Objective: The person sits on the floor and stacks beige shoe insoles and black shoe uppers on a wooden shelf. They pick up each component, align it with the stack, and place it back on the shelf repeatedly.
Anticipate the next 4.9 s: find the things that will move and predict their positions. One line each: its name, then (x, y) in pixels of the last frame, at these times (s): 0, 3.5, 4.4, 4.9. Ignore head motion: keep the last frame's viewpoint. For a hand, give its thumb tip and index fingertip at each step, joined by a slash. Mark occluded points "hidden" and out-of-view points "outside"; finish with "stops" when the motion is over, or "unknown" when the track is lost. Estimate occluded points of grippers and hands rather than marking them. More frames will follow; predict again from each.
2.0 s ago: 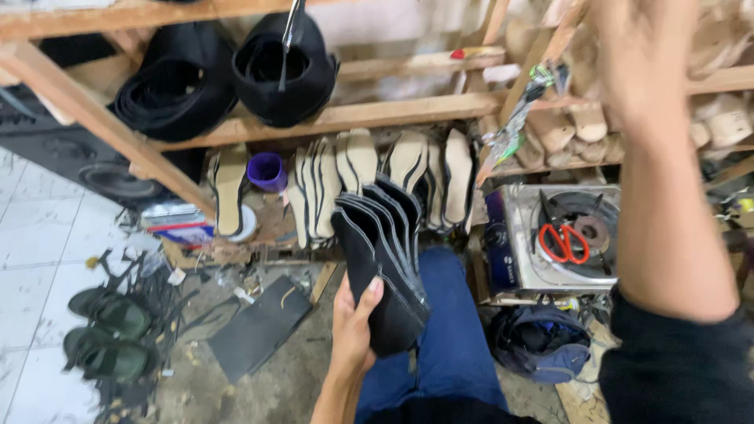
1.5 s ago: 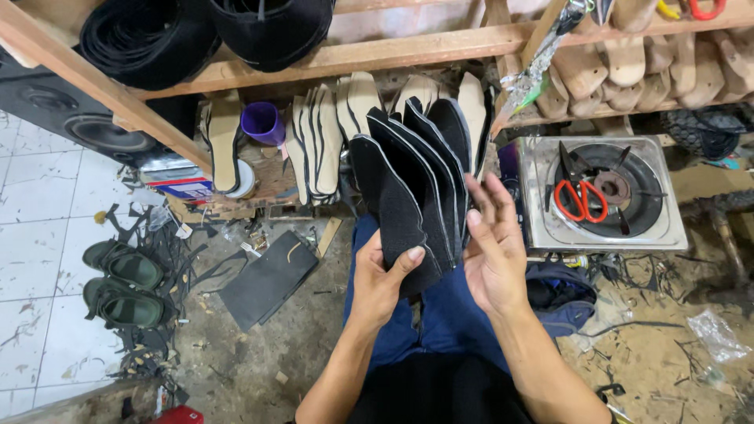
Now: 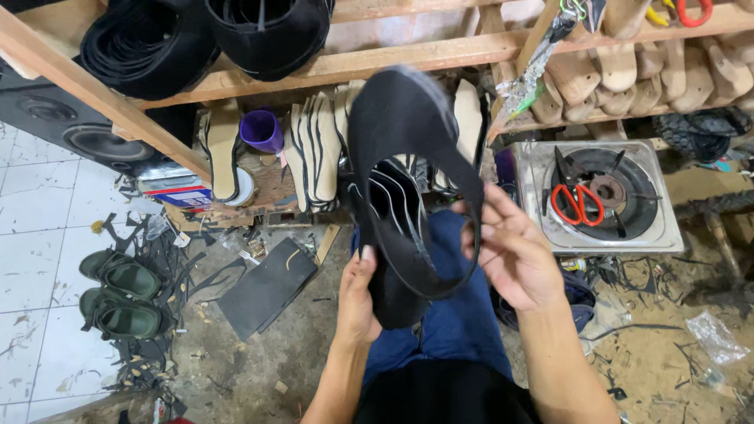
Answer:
small stack of black shoe uppers: (395, 241) (369, 227) (424, 192) (423, 197)
left hand: (371, 256)/(386, 240) (383, 269)/(377, 249) (434, 257)/(423, 227) (435, 266)/(418, 230)

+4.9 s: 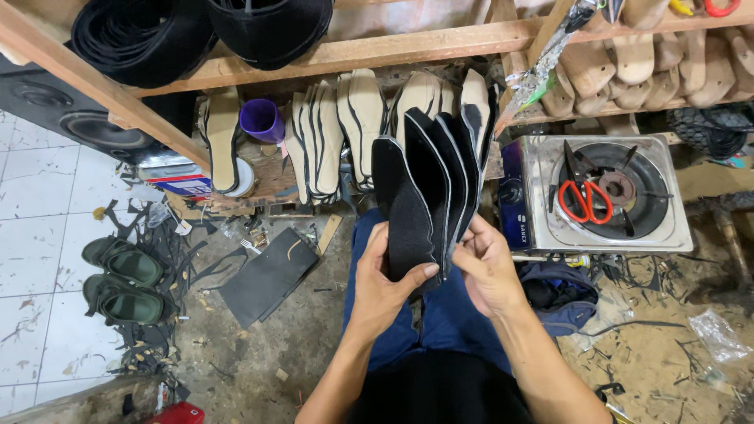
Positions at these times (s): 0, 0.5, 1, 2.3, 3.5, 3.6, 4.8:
small stack of black shoe uppers: (424, 194) (399, 201) (386, 201) (345, 208) (346, 211) (354, 211) (375, 271)
black shoe upper: hidden hidden hidden hidden (495, 155) (506, 158) (348, 193)
left hand: (435, 266)/(418, 229) (417, 257)/(403, 234) (403, 257)/(387, 227) (365, 251)/(348, 219) (368, 249)/(358, 229) (375, 250)/(364, 228) (339, 246)/(346, 218)
right hand: (447, 244)/(441, 216) (440, 238)/(453, 206) (449, 234)/(444, 205) unknown

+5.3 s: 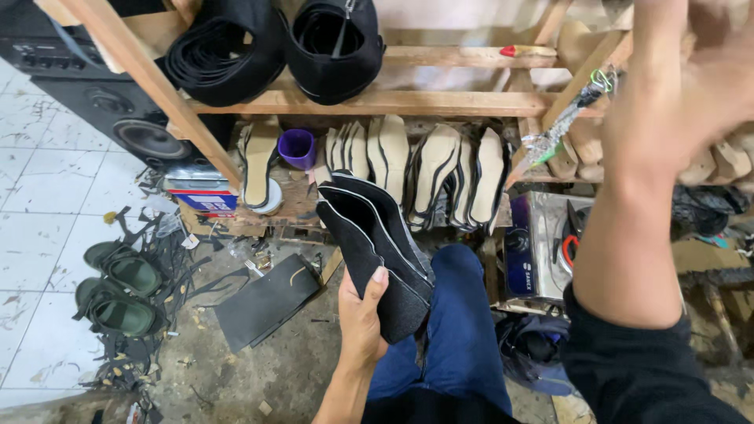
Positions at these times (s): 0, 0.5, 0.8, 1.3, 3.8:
small stack of black shoe uppers: (379, 253) (369, 260) (380, 248) (447, 232) (578, 217)
left hand: (382, 269)/(375, 242) (380, 280)/(374, 253) (400, 275)/(403, 256) (446, 279)/(434, 257) (594, 175)/(599, 121)

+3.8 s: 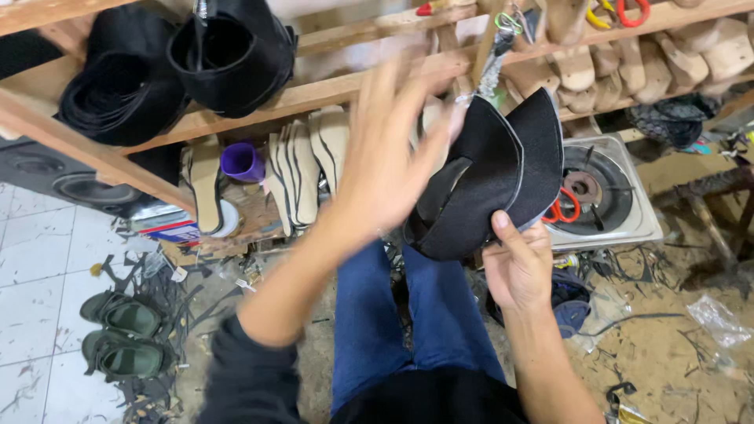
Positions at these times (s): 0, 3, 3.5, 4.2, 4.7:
small stack of black shoe uppers: (489, 177) (466, 192) (447, 182) (443, 197) (444, 201)
right hand: (497, 216)/(505, 180) (507, 206)/(486, 189) (459, 213)/(442, 191) (495, 190)/(471, 182) (484, 192)/(482, 153)

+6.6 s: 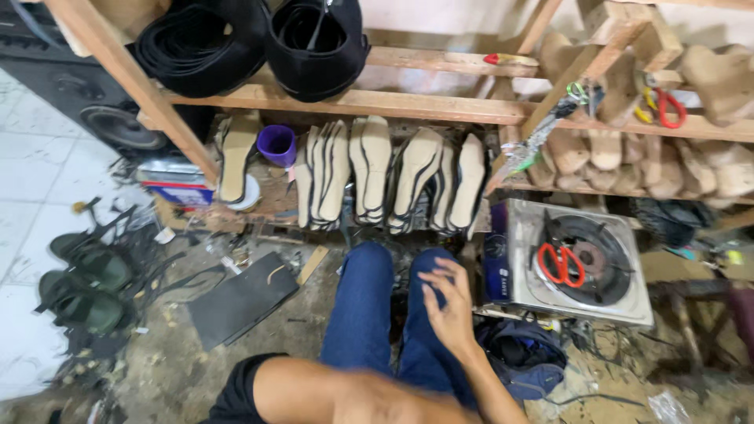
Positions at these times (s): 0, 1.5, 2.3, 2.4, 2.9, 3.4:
thick stack of black shoe uppers: (316, 47) (468, 242) (410, 243) (405, 239) (403, 237) (402, 244)
left hand: outside (439, 324)/(436, 262) (385, 268)/(390, 242) (383, 263)/(387, 239) (395, 274)/(402, 253) (384, 240)/(421, 231)
right hand: (427, 284)/(424, 272) (470, 254)/(451, 237) (473, 242)/(441, 230) (497, 269)/(475, 240) (457, 298)/(461, 264) (459, 289)/(456, 267)

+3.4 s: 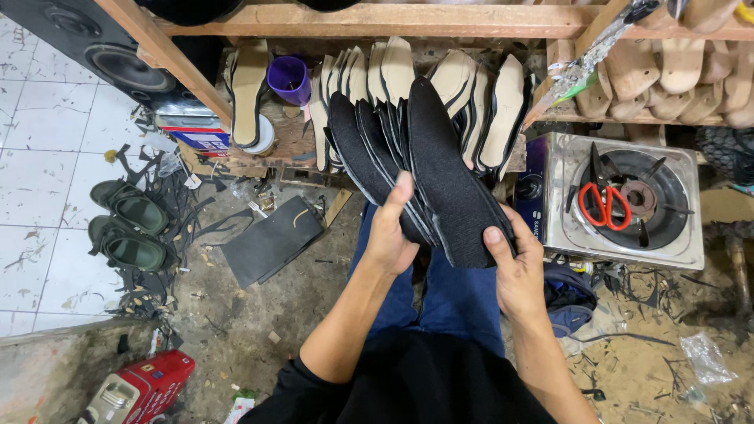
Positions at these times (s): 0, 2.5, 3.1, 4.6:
thick stack of black shoe uppers: (422, 177) (298, 179) (362, 157) (363, 173)
left hand: (407, 177)/(447, 165) (311, 195)/(339, 168) (357, 168)/(380, 146) (356, 183)/(371, 158)
right hand: (488, 228)/(486, 205) outside (451, 201)/(460, 166) outside

